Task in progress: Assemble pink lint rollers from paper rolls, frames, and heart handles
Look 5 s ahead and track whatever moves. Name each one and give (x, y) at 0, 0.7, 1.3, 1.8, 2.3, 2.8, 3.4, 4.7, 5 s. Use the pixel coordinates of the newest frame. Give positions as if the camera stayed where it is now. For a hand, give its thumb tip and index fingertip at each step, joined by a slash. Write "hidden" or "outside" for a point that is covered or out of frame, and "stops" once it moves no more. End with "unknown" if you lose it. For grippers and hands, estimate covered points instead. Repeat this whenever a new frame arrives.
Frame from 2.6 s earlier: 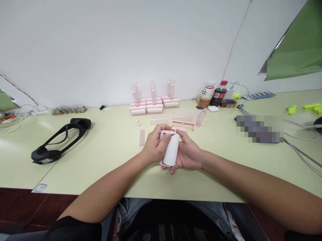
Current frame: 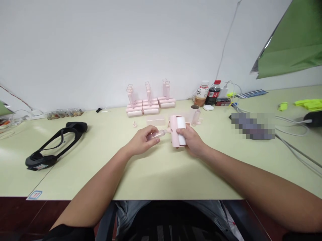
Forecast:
white paper roll: (182, 131) (180, 133) (177, 137) (183, 140) (180, 150) (189, 159) (199, 170) (200, 172) (199, 168)
pink roller frame: (175, 131) (173, 134) (170, 138) (173, 140) (182, 141) (188, 162) (192, 170) (193, 173) (193, 170)
translucent pink handle: (156, 135) (160, 137) (159, 139) (161, 141) (162, 130) (168, 139) (171, 146) (167, 150) (168, 146)
pink heart-shaped handle tip: (134, 124) (134, 124) (134, 124) (134, 124) (142, 126) (150, 128) (162, 143) (160, 147) hidden
left hand: (159, 139)/(157, 136) (161, 140)/(163, 135) (161, 143)/(162, 138) (166, 147)/(167, 137) (140, 125)/(138, 120) (153, 128)/(150, 124) (163, 140)/(156, 146) (164, 145)/(155, 148) (166, 143)/(168, 142)
right hand: (175, 130)/(174, 127) (174, 133)/(174, 129) (171, 137)/(171, 133) (188, 125)/(164, 134) (178, 127)/(174, 138) (173, 148)/(171, 140) (168, 152)/(175, 152) (169, 153)/(172, 153) (167, 150)/(170, 148)

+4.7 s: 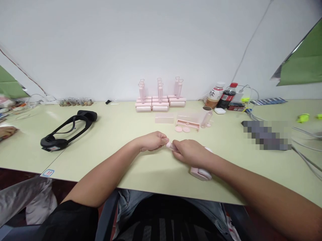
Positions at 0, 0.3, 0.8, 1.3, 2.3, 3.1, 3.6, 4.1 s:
white paper roll: (204, 173) (205, 169) (206, 162) (189, 159) (193, 134) (190, 136) (179, 117) (168, 111)
pink roller frame: (197, 173) (198, 170) (197, 162) (182, 160) (185, 135) (182, 138) (173, 124) (164, 118)
translucent pink handle: (174, 147) (177, 143) (172, 143) (171, 143) (173, 136) (174, 139) (164, 130) (158, 125)
left hand: (171, 142)/(162, 145) (174, 140)/(175, 140) (167, 140)/(165, 141) (167, 144)/(167, 140) (173, 141)/(171, 135) (175, 143)/(171, 141) (170, 131)/(170, 128) (164, 126)/(161, 123)
right hand: (175, 151)/(177, 151) (173, 148)/(176, 146) (203, 151)/(189, 143) (195, 165)/(181, 157) (185, 132)/(186, 129) (181, 135)/(180, 129) (173, 117)/(173, 113) (165, 105)/(164, 99)

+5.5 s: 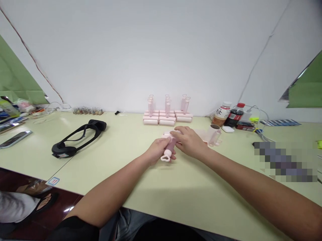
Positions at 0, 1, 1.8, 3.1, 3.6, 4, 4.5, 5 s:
pink roller frame: (174, 136) (188, 122) stops
translucent pink handle: (171, 146) (190, 111) stops
pink heart-shaped handle tip: (166, 157) (192, 102) stops
white paper roll: (213, 133) hidden (212, 129) (186, 128) (176, 147) (177, 148) (179, 151) (179, 153)
round pink end cap: (193, 146) (193, 146) (193, 146) (193, 146) (191, 147) (193, 153) (192, 146) (187, 148)
left hand: (171, 136)/(173, 144) (178, 148)/(176, 153) (180, 152)/(178, 156) (176, 141)/(181, 150) (181, 152)/(176, 146) (181, 155)/(177, 149) (183, 160)/(179, 152) (186, 161)/(182, 154)
right hand: (175, 141)/(170, 135) (187, 125)/(188, 121) (204, 129)/(212, 129) (191, 133)/(186, 125) (192, 154)/(189, 145) (193, 157)/(190, 156) (190, 147)/(197, 151) (185, 152)/(192, 157)

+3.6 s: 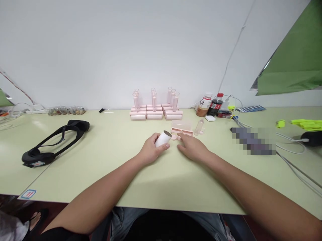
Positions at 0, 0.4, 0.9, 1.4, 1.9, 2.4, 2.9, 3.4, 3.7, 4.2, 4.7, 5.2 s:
white paper roll: (163, 139) (164, 141) (167, 143) (167, 145) (163, 140) (158, 143) (162, 142) (161, 139) (165, 140) (169, 142) (168, 147) (162, 144)
round pink end cap: (179, 138) (180, 144) (178, 137) (174, 140) (167, 134) (154, 131) hidden hidden hidden hidden hidden hidden
round pink end cap: (174, 137) (174, 137) (174, 137) (174, 137) (174, 137) (174, 137) (178, 145) (175, 140) (174, 139) (177, 136) (174, 141) (167, 133)
left hand: (169, 144)/(164, 139) (169, 147)/(165, 141) (171, 151)/(167, 144) (174, 152)/(170, 146) (169, 144)/(166, 137) (161, 134)/(154, 131) (156, 130)/(150, 136) (153, 131)/(154, 134) (159, 132)/(158, 136) (172, 149)/(168, 145) (171, 153)/(171, 135) (165, 143)/(163, 131)
right hand: (180, 145)/(177, 136) (180, 147)/(178, 147) (176, 139)/(183, 141) (172, 143)/(179, 147) (170, 148)/(171, 128) (173, 146)/(173, 144) (176, 148)/(178, 148) (174, 143)/(181, 144) (173, 141)/(180, 145) (176, 140)/(176, 129) (169, 151)/(169, 130) (186, 140)/(189, 137)

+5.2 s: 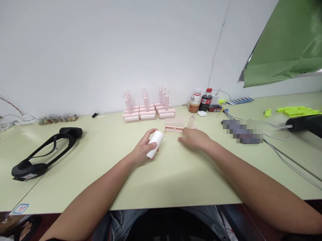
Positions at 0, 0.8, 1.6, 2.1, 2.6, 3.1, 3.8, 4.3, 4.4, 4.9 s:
white paper roll: (154, 144) (153, 140) (159, 144) (164, 149) (164, 149) (161, 147) (160, 146) (163, 148) (163, 149) (161, 146)
pink roller frame: (175, 129) (167, 156) (166, 154) (167, 155) (170, 155) (168, 146) (166, 145) (170, 148) (170, 148) (168, 144)
left hand: (158, 143)/(157, 131) (155, 137)/(152, 128) (162, 141)/(158, 131) (165, 153)/(172, 138) (170, 154)/(167, 150) (168, 151)/(162, 146) (168, 151)/(162, 144) (170, 156)/(167, 141) (171, 157)/(168, 141) (168, 151)/(164, 144)
right hand: (180, 138)/(183, 134) (171, 146)/(176, 144) (167, 137)/(168, 144) (169, 138)/(166, 147) (166, 148)/(172, 149) (164, 145)/(167, 146) (164, 148)/(162, 145) (165, 139)/(158, 143) (165, 141)/(158, 144) (169, 135)/(166, 137)

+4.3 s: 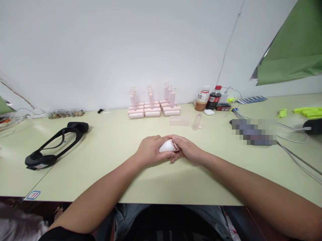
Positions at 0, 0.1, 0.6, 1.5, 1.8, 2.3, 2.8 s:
white paper roll: (168, 146) (168, 147) (166, 144) (155, 140) (151, 137) (153, 139) (153, 141)
pink roller frame: (175, 146) (175, 146) (173, 142) (161, 142) (158, 138) (159, 140) (160, 143)
translucent pink handle: (197, 122) (197, 122) (197, 122) (197, 120) (176, 134) (169, 141) (172, 143)
left hand: (175, 154)/(172, 139) (175, 155)/(173, 139) (173, 149)/(169, 141) (158, 129)/(156, 138) (153, 126)/(157, 132) (158, 130)/(158, 133) (162, 138)/(159, 134)
right hand: (170, 137)/(163, 141) (169, 138)/(162, 142) (174, 133)/(171, 134) (192, 121)/(193, 120) (174, 140)/(171, 136) (171, 145)/(166, 137) (173, 146)/(169, 143)

